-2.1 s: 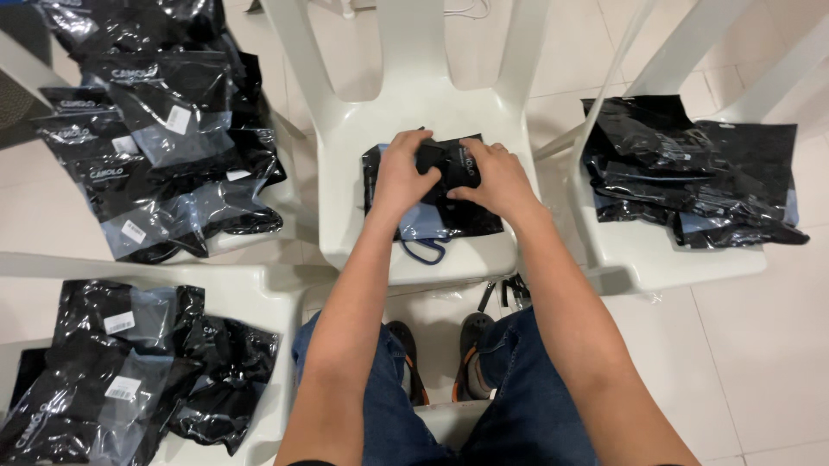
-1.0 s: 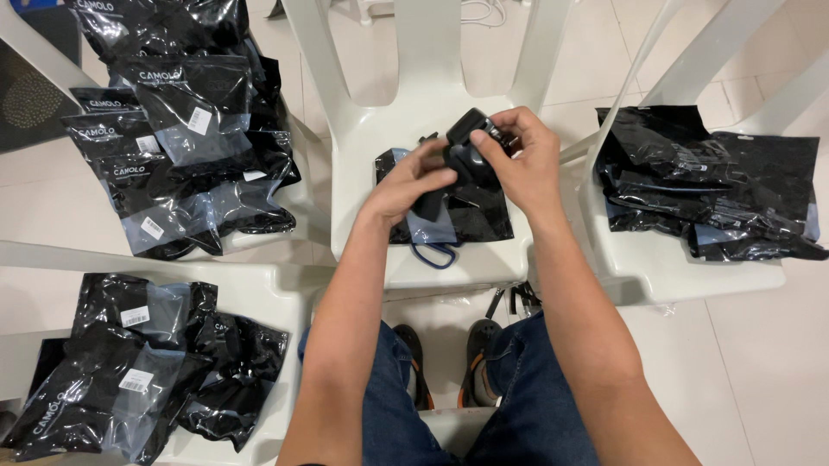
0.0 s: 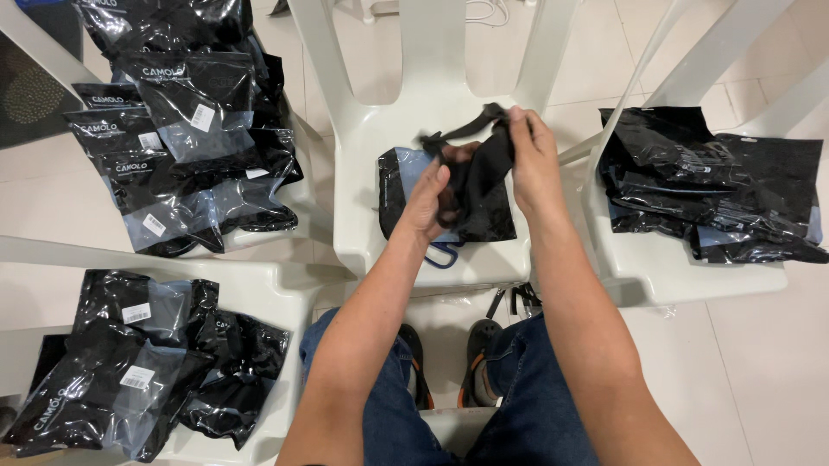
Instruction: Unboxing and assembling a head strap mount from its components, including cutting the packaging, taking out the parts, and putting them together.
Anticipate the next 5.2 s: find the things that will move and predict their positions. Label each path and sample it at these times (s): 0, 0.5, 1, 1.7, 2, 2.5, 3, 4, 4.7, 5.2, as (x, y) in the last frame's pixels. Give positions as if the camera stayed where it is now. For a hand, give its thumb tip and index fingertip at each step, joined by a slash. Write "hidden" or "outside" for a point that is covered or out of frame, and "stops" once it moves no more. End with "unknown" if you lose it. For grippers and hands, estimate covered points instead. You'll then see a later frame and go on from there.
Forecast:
black head strap mount: (477, 158) (497, 147) (438, 153) (464, 156) (457, 163) (428, 160) (457, 189) (460, 210) (459, 196) (449, 187)
left hand: (451, 166)/(468, 157) (448, 151)/(471, 175) (385, 125)/(407, 128) (418, 138)/(444, 150) (395, 148)/(419, 132) (377, 158)/(371, 127) (474, 222)/(474, 161) (418, 212)/(408, 173) (459, 225)/(458, 177) (406, 181)/(426, 148)
right hand: (521, 113)/(505, 127) (553, 102)/(543, 117) (505, 125)/(489, 119) (517, 122)/(510, 107) (531, 149)/(524, 123) (525, 147)/(498, 123) (469, 187)/(484, 150) (499, 193)/(508, 157) (484, 158)/(469, 174) (506, 144)/(495, 161)

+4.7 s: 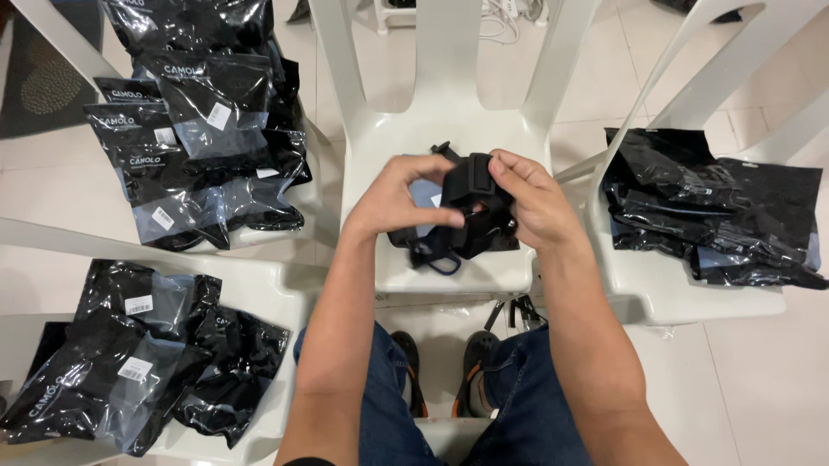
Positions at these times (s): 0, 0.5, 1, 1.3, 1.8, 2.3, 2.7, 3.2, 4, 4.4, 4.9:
black head strap mount: (469, 205) (459, 195) (470, 181) (480, 218) (471, 219) (452, 212) (479, 201) (427, 180) (439, 149) (406, 113) (433, 117)
left hand: (468, 232)/(469, 186) (418, 188)/(439, 157) (426, 210)/(440, 160) (493, 212)/(492, 170) (451, 217)/(448, 178) (482, 238)/(477, 194) (477, 235)/(486, 200) (375, 167)/(383, 125) (377, 146)/(374, 100) (381, 147)/(341, 90) (378, 131)/(364, 113)
right hand: (495, 169)/(479, 184) (517, 156)/(505, 172) (539, 148)/(526, 167) (485, 179)/(482, 193) (490, 187)/(489, 209) (462, 194)/(435, 203) (531, 158)/(509, 189) (481, 178)/(482, 199) (561, 148)/(516, 143) (454, 186)/(468, 139) (472, 165)/(485, 139)

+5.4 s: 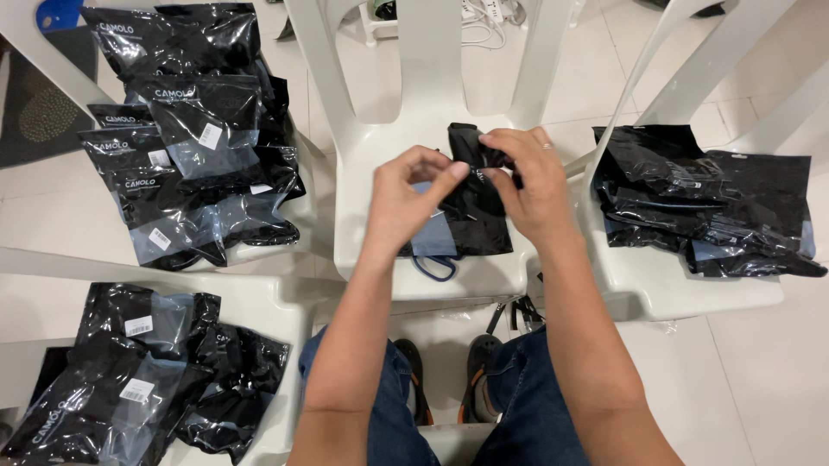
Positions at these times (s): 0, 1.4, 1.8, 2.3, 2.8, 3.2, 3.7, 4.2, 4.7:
black head strap mount: (469, 162) (460, 178) (474, 159) (468, 163) (453, 187) (453, 169) (448, 150) (422, 142) (393, 152)
left hand: (467, 176)/(453, 169) (465, 196)/(432, 194) (435, 191)/(426, 152) (478, 215)/(456, 144) (449, 169)/(449, 187) (480, 195)/(436, 156) (399, 157)/(381, 148) (349, 148)/(336, 126) (336, 146)/(343, 145)
right hand: (483, 170)/(484, 145) (490, 181)/(496, 164) (501, 159)/(520, 151) (482, 170)/(491, 147) (483, 181)/(482, 164) (483, 173)/(490, 154) (505, 161)/(522, 152) (498, 165)/(513, 161) (443, 195)/(475, 189)

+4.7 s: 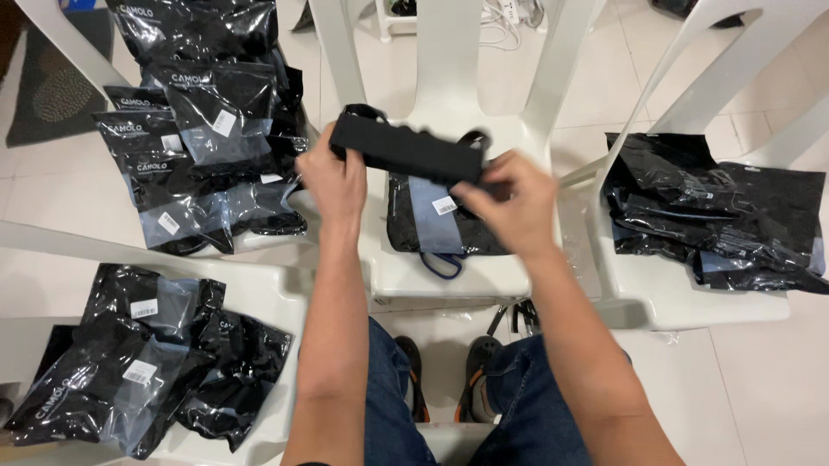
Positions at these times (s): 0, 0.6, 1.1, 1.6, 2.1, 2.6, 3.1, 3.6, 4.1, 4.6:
black head strap mount: (408, 146) (394, 193) (428, 174) (432, 224) (437, 221) (443, 211) (440, 202) (472, 204) (467, 160) (511, 173)
left hand: (351, 138)/(358, 137) (372, 182)/(388, 131) (411, 151)/(416, 125) (415, 270)/(462, 180) (362, 142)/(450, 200) (431, 167)/(458, 177) (391, 152)/(421, 171) (472, 203)/(455, 205) (450, 157)/(438, 141) (504, 201)/(497, 197)
right hand: (456, 192)/(488, 188) (410, 222)/(434, 189) (490, 167)/(480, 164) (472, 207)/(468, 176) (480, 217)/(475, 185) (497, 203)/(470, 181) (517, 192)/(485, 170) (446, 233)/(467, 181) (471, 181)/(485, 151) (520, 144)/(521, 139)

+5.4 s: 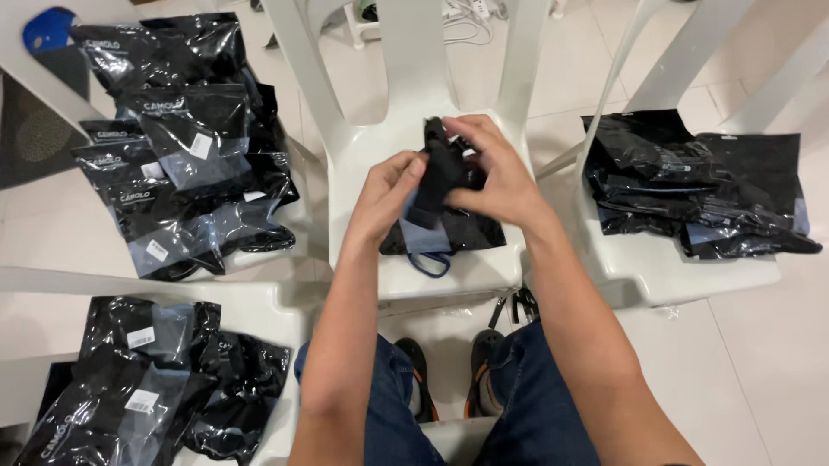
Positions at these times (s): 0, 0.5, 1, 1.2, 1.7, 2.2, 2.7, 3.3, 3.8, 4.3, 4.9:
black head strap mount: (438, 171) (425, 170) (390, 159) (381, 141) (407, 163) (406, 159) (403, 163) (393, 176) (421, 155) (419, 187) (410, 183)
left hand: (420, 160)/(435, 169) (416, 148)/(408, 148) (378, 152)/(365, 149) (359, 116)/(335, 118) (376, 102)/(353, 102) (395, 141)/(383, 108) (383, 103)/(368, 88) (351, 118)/(337, 120) (395, 116)/(382, 97) (377, 208)/(367, 169) (325, 215)/(318, 191)
right hand: (442, 207)/(444, 130) (451, 166)/(442, 134) (393, 224)/(400, 189) (414, 224)/(419, 209) (419, 262)/(428, 234) (427, 209)/(473, 142) (419, 156)/(432, 127) (437, 226)/(448, 202) (425, 194)/(445, 175) (464, 213)/(462, 169) (485, 178)/(495, 160)

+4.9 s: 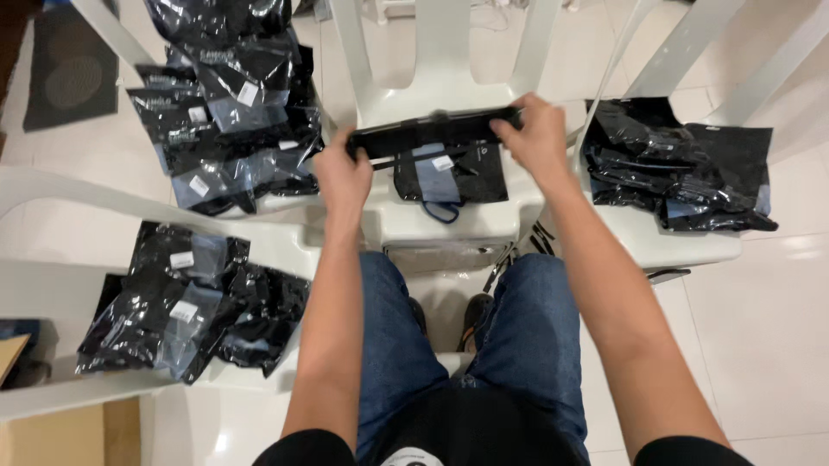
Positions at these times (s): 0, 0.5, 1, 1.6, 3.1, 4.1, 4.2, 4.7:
black head strap mount: (434, 133) (447, 148) (449, 140) (485, 119) (465, 96) (446, 108) (437, 118) (428, 129)
left hand: (361, 154)/(356, 133) (433, 181)/(424, 178) (407, 166)/(408, 139) (468, 179)/(465, 170) (483, 96)/(473, 60) (418, 91)/(423, 51) (419, 111)/(421, 72) (416, 135)/(410, 102)
right hand: (497, 134)/(507, 120) (475, 121)/(462, 92) (478, 119)/(499, 121) (505, 87)/(511, 88) (442, 145)/(442, 143) (486, 154)/(494, 136) (464, 161)/(468, 153) (448, 154)/(457, 143)

